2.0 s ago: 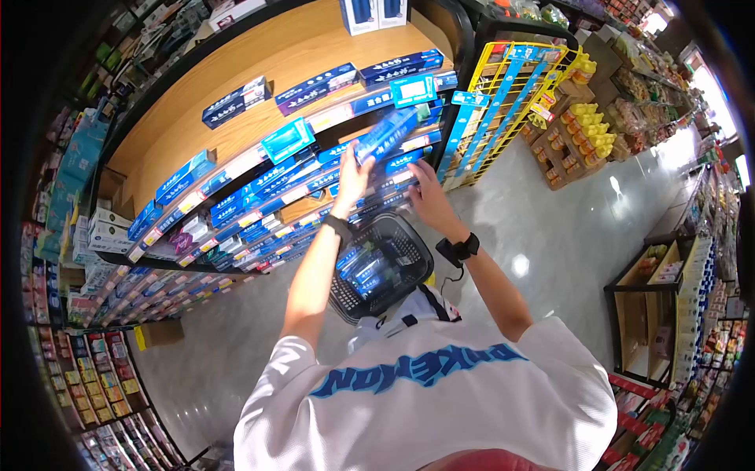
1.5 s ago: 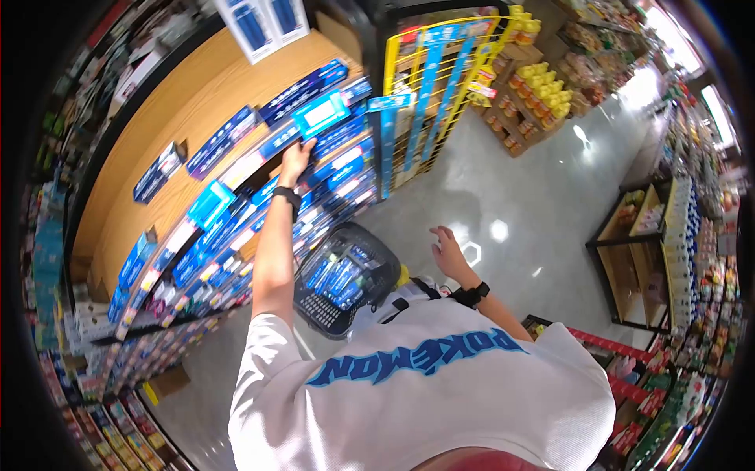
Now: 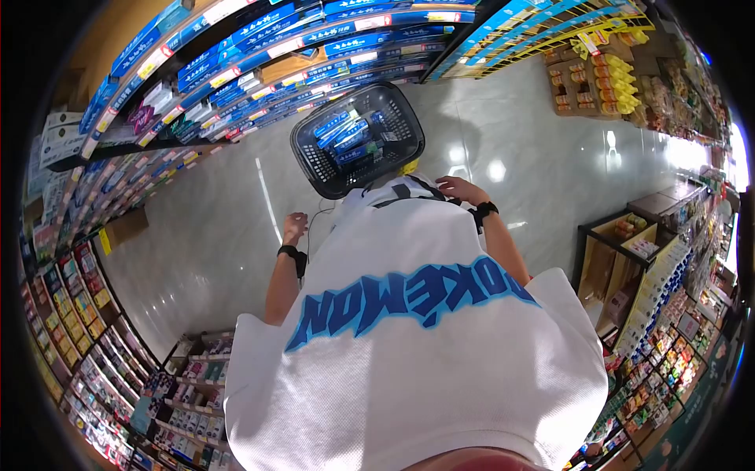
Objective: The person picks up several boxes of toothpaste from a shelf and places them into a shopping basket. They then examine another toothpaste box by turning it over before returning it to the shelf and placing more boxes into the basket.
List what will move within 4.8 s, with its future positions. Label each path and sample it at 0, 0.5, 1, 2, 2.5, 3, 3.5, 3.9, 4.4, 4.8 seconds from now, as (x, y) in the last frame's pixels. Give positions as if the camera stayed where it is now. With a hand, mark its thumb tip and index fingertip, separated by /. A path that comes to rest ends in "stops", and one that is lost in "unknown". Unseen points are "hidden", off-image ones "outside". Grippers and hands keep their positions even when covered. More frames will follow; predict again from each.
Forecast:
blue toothpaste box with green end: (356, 151) (356, 151) (356, 151) (356, 151) (359, 156) (358, 155) (340, 150) (354, 173) (388, 94) outside
left hand: (306, 214)/(305, 214) (311, 207)/(311, 206) (311, 209)/(312, 207) (314, 170)/(301, 170) (312, 169)/(301, 167) (313, 170)/(303, 169) (312, 173)/(311, 177) (328, 163)/(326, 167) (347, 90)/(343, 82) (344, 16)/(340, 25)
right hand: (439, 192)/(437, 183) (437, 190)/(433, 181) (436, 190)/(430, 184) (371, 142)/(365, 144) (363, 162)/(361, 154) (363, 161)/(364, 162) (353, 161)/(345, 152) (377, 174)/(372, 162) (458, 144)/(459, 121) (473, 157)/(468, 143)

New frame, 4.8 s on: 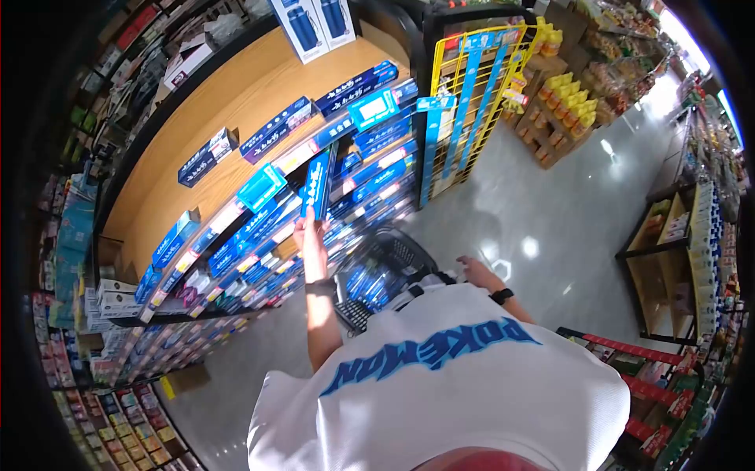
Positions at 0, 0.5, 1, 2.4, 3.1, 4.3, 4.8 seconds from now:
navy toothpaste box with silver end: hidden hidden hidden hidden hidden (394, 264) (371, 286)
left hand: (308, 208)/(310, 214) (321, 146)/(312, 146) (339, 138)/(336, 135) (323, 335)/(311, 328) (337, 374)/(344, 374) (349, 324)/(340, 326) (342, 324)/(336, 326)
right hand: (467, 270)/(458, 259) (483, 278)/(478, 270) (494, 279)/(492, 271) (446, 276)/(447, 274) (427, 303)/(429, 303) (404, 268)/(406, 264) (386, 297)/(380, 286)

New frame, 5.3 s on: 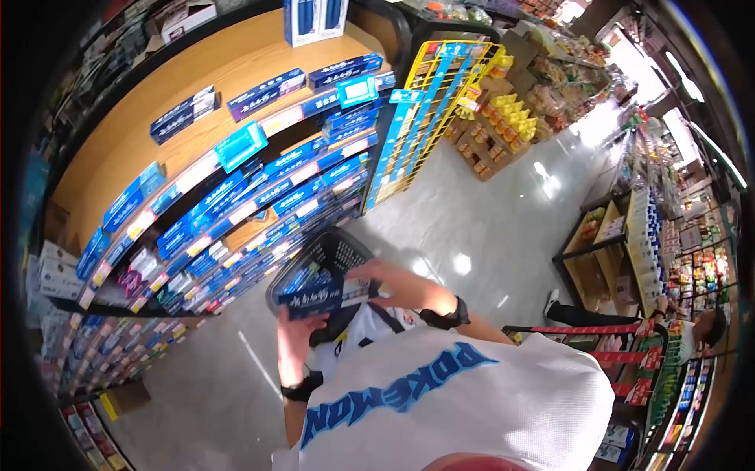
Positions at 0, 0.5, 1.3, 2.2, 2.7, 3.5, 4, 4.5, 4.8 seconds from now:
navy toothpaste box with silver end: (329, 297) (313, 296) (309, 297) (313, 293) (310, 299) (313, 303) (306, 304) (284, 306) (269, 273)
left hand: (281, 303)/(307, 295) (280, 315)/(289, 297) (282, 322)/(286, 314) (285, 318)/(288, 310) (282, 323)/(284, 313) (286, 324)/(288, 320) (277, 325)/(282, 318) (257, 315)/(253, 310) (258, 303)/(254, 302)
right hand: (377, 303)/(351, 275) (357, 274)/(350, 255) (338, 269)/(331, 252) (342, 268)/(334, 254) (338, 256)/(329, 256) (339, 274)/(332, 264) (336, 261)/(325, 267) (306, 300)/(303, 291) (280, 274)/(281, 269)

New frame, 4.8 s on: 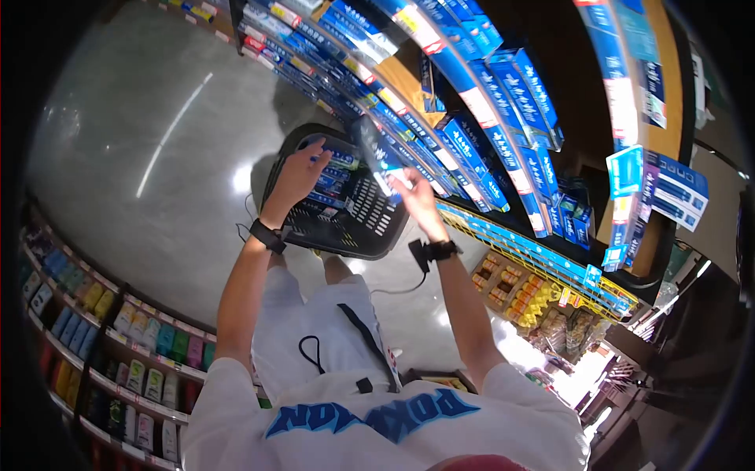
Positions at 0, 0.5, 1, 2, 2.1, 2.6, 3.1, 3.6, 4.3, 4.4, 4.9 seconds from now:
navy toothpaste box with silver end: (381, 157) (348, 234) (352, 253) (371, 293) (364, 304) (369, 331) (376, 347) (397, 343) (398, 335) (399, 336) (416, 348)
left hand: (329, 154)/(322, 139) (302, 202)/(308, 202) (318, 225)/(318, 220) (301, 289)/(299, 263) (289, 300)/(290, 272) (289, 340)/(291, 311) (304, 360)/(288, 300) (321, 358)/(314, 299) (337, 357)/(327, 295) (338, 357)/(331, 299) (374, 369)/(371, 308)
right hand: (389, 179)/(393, 175) (366, 256)/(375, 247) (373, 269)/(375, 262) (435, 296)/(426, 275) (435, 304)/(424, 281) (416, 334)/(429, 297) (424, 354)/(430, 321) (479, 335)/(461, 310) (566, 429)/(591, 401) outside unknown

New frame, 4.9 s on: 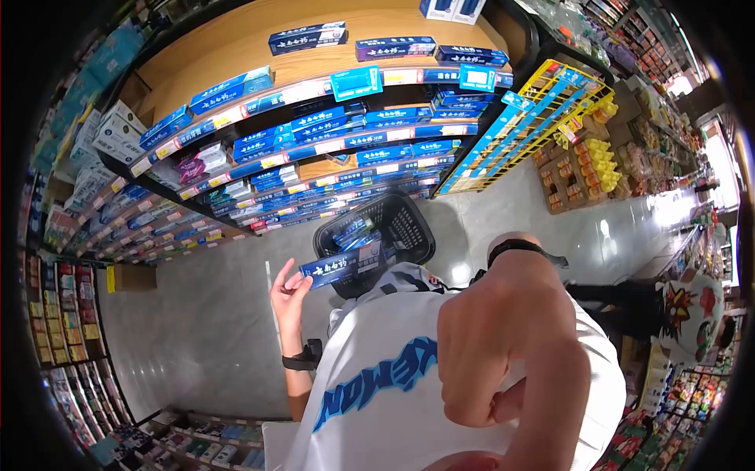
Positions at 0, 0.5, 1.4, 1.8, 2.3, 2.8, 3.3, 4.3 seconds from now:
navy toothpaste box with silver end: (342, 264) (408, 156) (439, 141) (419, 158) (420, 144) (371, 24) (311, 53) (327, 61)
navy toothpaste box with silver end: (308, 38) (308, 38) (308, 38) (308, 38) (308, 38) (308, 38) (308, 38) (320, 49)
left hand: (310, 279)/(293, 259) (357, 166)/(346, 138) (399, 153)/(387, 133) (376, 174)/(365, 153) (369, 153)/(359, 134) (307, 42)/(302, 16) (271, 54)/(267, 38) (307, 51)/(302, 41)
right hand: (512, 416)/(462, 465) (519, 149)/(501, 130) (478, 146)/(475, 125) (464, 162)/(463, 137) (473, 141)/(465, 125) (410, 30)/(415, 18) (350, 52)/(350, 43) (357, 60)/(354, 36)

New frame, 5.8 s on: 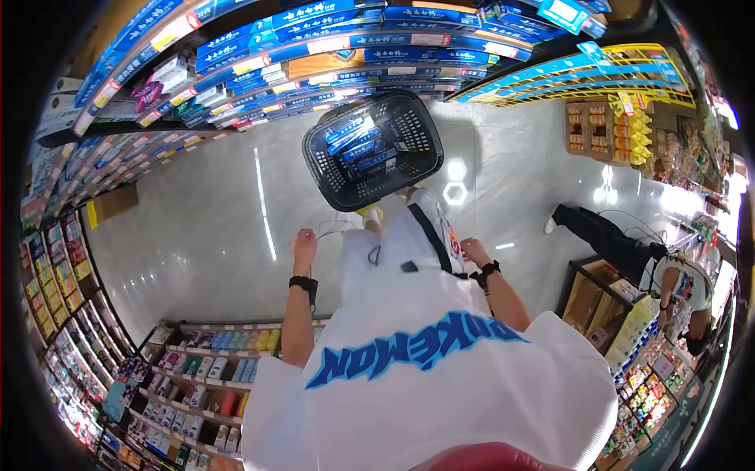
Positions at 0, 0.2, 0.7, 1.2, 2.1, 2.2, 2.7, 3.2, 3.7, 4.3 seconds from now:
light blue toothpaste box with teal end: (360, 151) (360, 151) (360, 151) (363, 149) (378, 153) (391, 157) (450, 182) (478, 180) (472, 190) (452, 197)
left hand: (311, 231)/(312, 230) (327, 221)/(327, 219) (348, 188)/(340, 184) (347, 186)/(340, 183) (334, 163)/(342, 157) (331, 170)/(331, 158) (335, 189)/(333, 165) (360, 178)/(356, 148) (368, 194)/(366, 166) (360, 205)/(353, 174)
right hand: (462, 244)/(460, 248) (444, 207)/(444, 209) (386, 152)/(386, 151) (384, 157)/(385, 151) (409, 169)/(409, 145) (428, 172)/(430, 145) (502, 208)/(525, 173) (526, 203)/(559, 168) (517, 203)/(545, 171) (498, 211)/(519, 178)

